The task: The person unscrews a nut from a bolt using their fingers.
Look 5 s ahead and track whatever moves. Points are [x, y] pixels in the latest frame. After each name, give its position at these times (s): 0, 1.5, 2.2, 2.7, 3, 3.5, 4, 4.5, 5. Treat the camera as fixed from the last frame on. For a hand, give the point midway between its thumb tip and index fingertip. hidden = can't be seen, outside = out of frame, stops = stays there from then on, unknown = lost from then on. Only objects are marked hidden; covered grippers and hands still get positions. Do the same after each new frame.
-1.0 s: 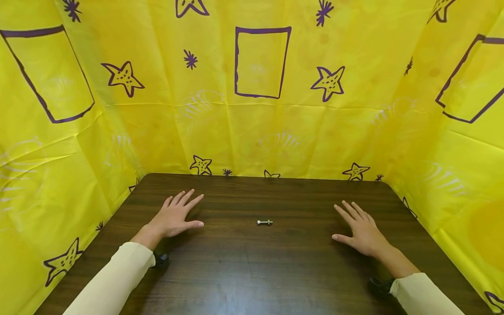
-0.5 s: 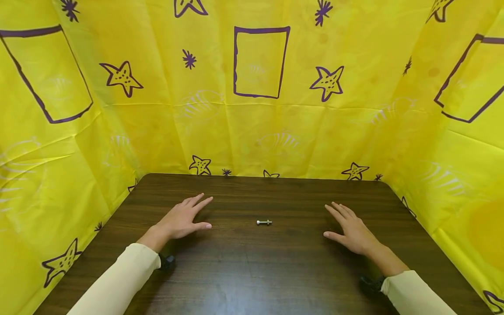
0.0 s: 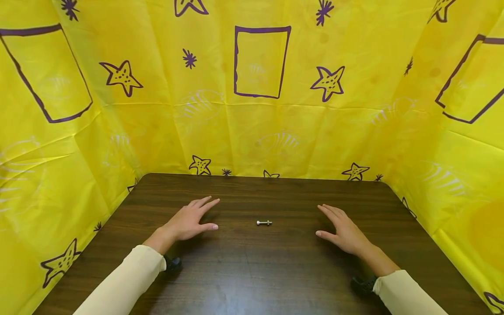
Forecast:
silver metal bolt: [263, 223] [263, 223] [263, 223] [263, 223] [263, 223] [263, 223] [263, 223] [263, 219] [265, 208]
small metal nut: [269, 223] [269, 223] [269, 223] [269, 223] [269, 223] [269, 223] [268, 223] [269, 219] [270, 208]
left hand: [214, 214] [237, 222] [248, 225] [254, 224] [256, 222] [257, 222] [257, 224] [257, 222] [259, 211]
right hand: [316, 221] [296, 222] [285, 222] [277, 221] [273, 221] [269, 221] [267, 224] [267, 223] [269, 211]

